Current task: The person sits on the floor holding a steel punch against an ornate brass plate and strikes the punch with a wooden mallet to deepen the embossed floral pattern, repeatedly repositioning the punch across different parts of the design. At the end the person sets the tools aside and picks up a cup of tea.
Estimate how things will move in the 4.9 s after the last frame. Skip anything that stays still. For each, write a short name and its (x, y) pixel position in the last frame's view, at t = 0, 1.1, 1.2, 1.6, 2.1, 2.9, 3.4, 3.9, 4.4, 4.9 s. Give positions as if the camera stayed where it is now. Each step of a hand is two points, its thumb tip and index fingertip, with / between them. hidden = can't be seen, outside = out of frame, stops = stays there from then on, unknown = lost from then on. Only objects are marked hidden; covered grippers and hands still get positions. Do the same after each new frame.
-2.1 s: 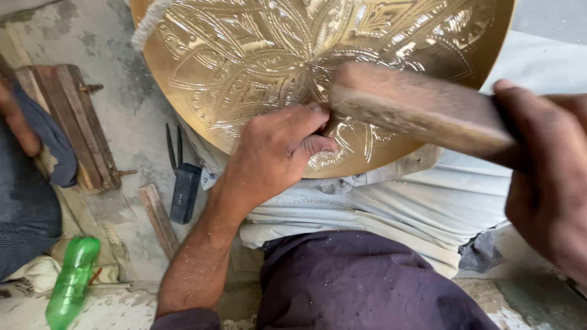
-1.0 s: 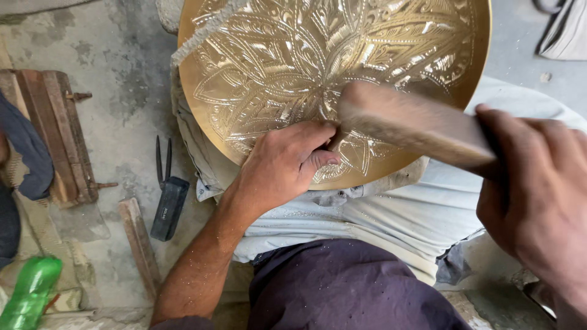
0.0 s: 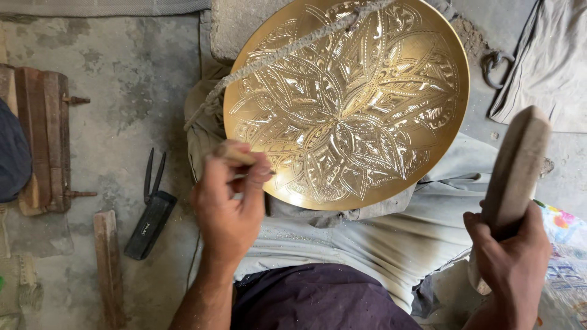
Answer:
wooden mallet stick: (506, 197) (397, 231) (392, 230) (539, 139) (451, 158) (502, 186) (491, 114) (525, 71) outside (514, 154)
steel punch: (241, 159) (192, 125) (260, 136) (312, 144) (318, 139) (326, 132) (199, 91) (227, 110) (224, 82) (190, 9)
ornate brass plate: (346, 103) (346, 103) (346, 103) (346, 103) (346, 103) (346, 103) (339, 110) (347, 106) (359, 99) (349, 100)
white rope: (292, 48) (292, 48) (292, 48) (292, 48) (292, 48) (292, 48) (292, 48) (312, 64) (334, 61) (328, 67)
left hand: (263, 162)/(248, 150) (226, 130)/(208, 112) (286, 143)/(268, 119) (339, 151)/(327, 146) (330, 161)/(321, 151) (337, 143)/(336, 138) (214, 115)/(204, 92) (225, 129)/(232, 108) (233, 103)/(221, 74) outside
right hand: (470, 217)/(498, 207) (431, 147)/(418, 137) (410, 160)/(391, 156) (474, 167)/(535, 144) (475, 160)/(477, 94) (477, 209)/(503, 189) (443, 153)/(479, 142) (473, 122)/(511, 70) (470, 17)/outside (475, 169)/(502, 153)

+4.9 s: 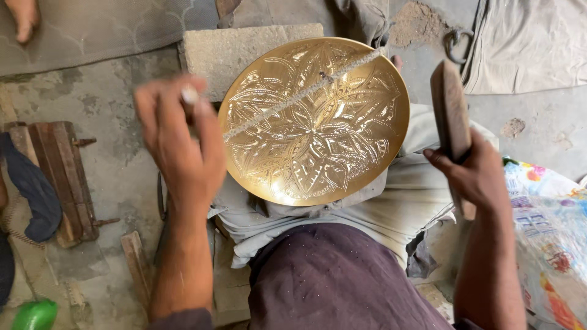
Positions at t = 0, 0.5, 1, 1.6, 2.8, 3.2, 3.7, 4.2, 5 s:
wooden mallet stick: (454, 138) (443, 167) (441, 162) (433, 163) (475, 143) (463, 144) (438, 138) (392, 167) (426, 135)
steel punch: (190, 103) (163, 41) outside (138, 132) (339, 145) (348, 147) hidden hidden (324, 156)
white tea cup: hidden outside outside (136, 131) (157, 150) stops
left hand: (210, 92)/(201, 83) (254, 6)/outside (167, 12)/outside (160, 122)/(117, 110) (342, 158)/(340, 136) (343, 155)/(348, 142) (335, 162)/(328, 150) (321, 179)/(314, 175) (330, 161)/(324, 152)
right hand: (425, 154)/(447, 137) (422, 175)/(439, 165) (419, 171)/(435, 160) (410, 170)/(428, 160) (453, 168)/(480, 134) (475, 146)/(468, 119) (439, 127)/(430, 112) (362, 163)/(357, 139) (440, 131)/(432, 118)

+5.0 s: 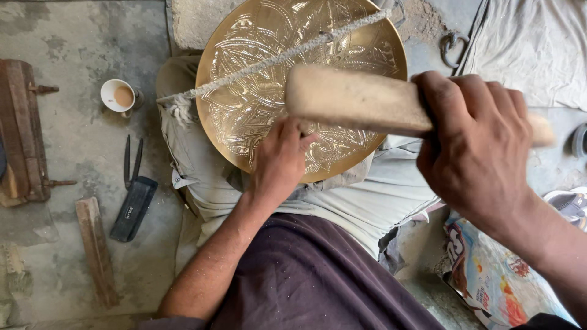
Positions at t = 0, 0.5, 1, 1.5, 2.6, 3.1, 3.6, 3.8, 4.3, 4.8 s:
wooden mallet stick: (413, 108) (448, 113) (408, 91) (403, 108) (386, 102) (390, 78) (378, 108) (411, 110) (362, 92) (357, 96)
steel punch: (303, 128) (305, 119) (299, 122) hidden (281, 130) (284, 127) (286, 132) (285, 132) stops
left hand: (308, 135)/(303, 125) (313, 136)/(306, 118) (305, 133)/(302, 119) (298, 135)/(289, 130) (300, 136)/(289, 133) (301, 136)/(291, 134) (300, 136)/(289, 134) stops
right hand: (428, 105)/(422, 89) (469, 126)/(461, 86) (424, 96)/(405, 76) (390, 94)/(373, 70) (393, 97)/(379, 73) (392, 112)/(404, 62) (387, 102)/(372, 78) (396, 100)/(373, 84) (395, 90)/(377, 70) (390, 89)/(375, 66)

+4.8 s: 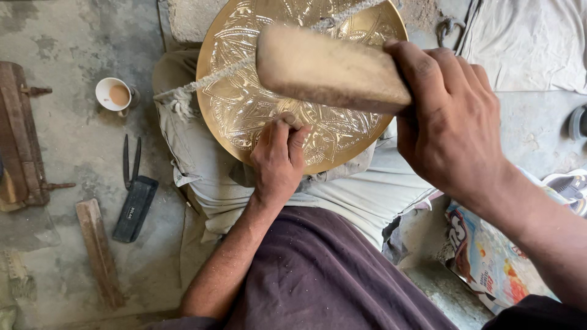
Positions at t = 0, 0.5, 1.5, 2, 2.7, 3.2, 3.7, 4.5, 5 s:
wooden mallet stick: (371, 81) (432, 116) (436, 65) (400, 58) (369, 100) (325, 126) (419, 102) (442, 102) (408, 67)
steel punch: (290, 121) (274, 118) (310, 113) (304, 115) (286, 141) hidden hidden (308, 121) (307, 120)
left hand: (308, 128)/(296, 122) (300, 126)/(290, 116) (313, 126)/(310, 108) (312, 128)/(306, 114) (304, 138)/(289, 132) (298, 141)/(292, 149) (307, 136)/(294, 132) (315, 132)/(307, 115) (313, 134)/(308, 115)
right hand: (405, 72)/(391, 48) (453, 107)/(433, 75) (431, 97)/(430, 62) (427, 83)/(411, 55) (383, 88)/(372, 74) (350, 118)/(339, 81) (387, 97)/(377, 79) (460, 113)/(447, 82) (432, 83)/(421, 61)

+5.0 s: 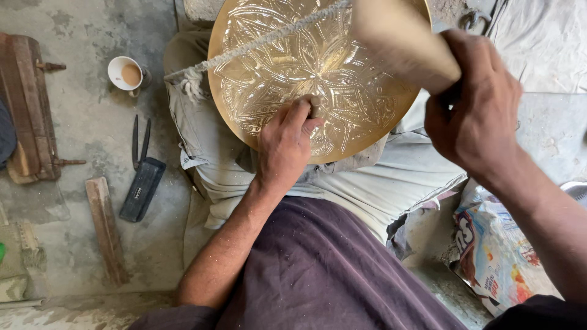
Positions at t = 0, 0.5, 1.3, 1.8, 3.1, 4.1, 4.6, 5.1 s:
wooden mallet stick: (422, 50) (396, 72) (416, 48) (367, 68) (386, 71) (437, 88) (427, 86) (409, 84)
steel punch: (314, 105) (296, 112) (297, 114) (293, 117) (293, 116) (320, 109) (315, 111) (298, 121)
left hand: (319, 120)/(315, 100) (314, 120)/(302, 118) (313, 121)/(300, 118) (314, 123)/(299, 126) (313, 124)/(299, 123) (319, 121)/(321, 105) (318, 123)/(311, 104) (311, 125)/(296, 120)
right hand: (446, 69)/(435, 43) (417, 75)/(404, 52) (418, 87)/(422, 35) (401, 70)/(392, 58) (413, 74)/(404, 39) (439, 92)/(441, 67) (436, 83)/(432, 56) (422, 77)/(407, 62)

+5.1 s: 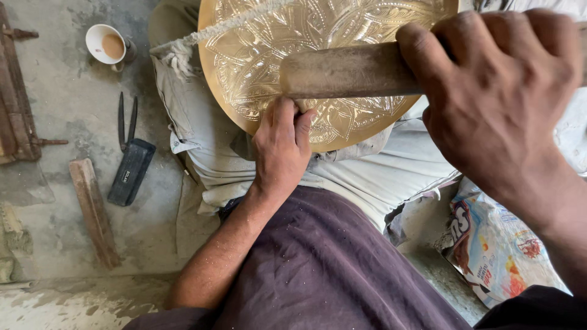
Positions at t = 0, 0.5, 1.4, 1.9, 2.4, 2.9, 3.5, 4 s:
wooden mallet stick: (431, 66) (408, 77) (453, 78) (445, 45) (424, 64) (416, 38) (432, 67) (422, 53)
steel punch: (299, 105) (287, 123) (299, 94) (310, 96) (297, 97) (296, 99) (300, 105) (301, 98)
left hand: (314, 110)/(297, 104) (304, 119)/(288, 117) (317, 109)/(304, 98) (317, 113)/(309, 90) (315, 111)/(298, 105) stops
right hand: (446, 59)/(432, 40) (401, 72)/(391, 44) (475, 97)/(469, 59) (444, 79)/(459, 32) (449, 62)/(430, 47) (451, 73)/(445, 31) (456, 71)/(435, 48) (449, 70)/(438, 51)

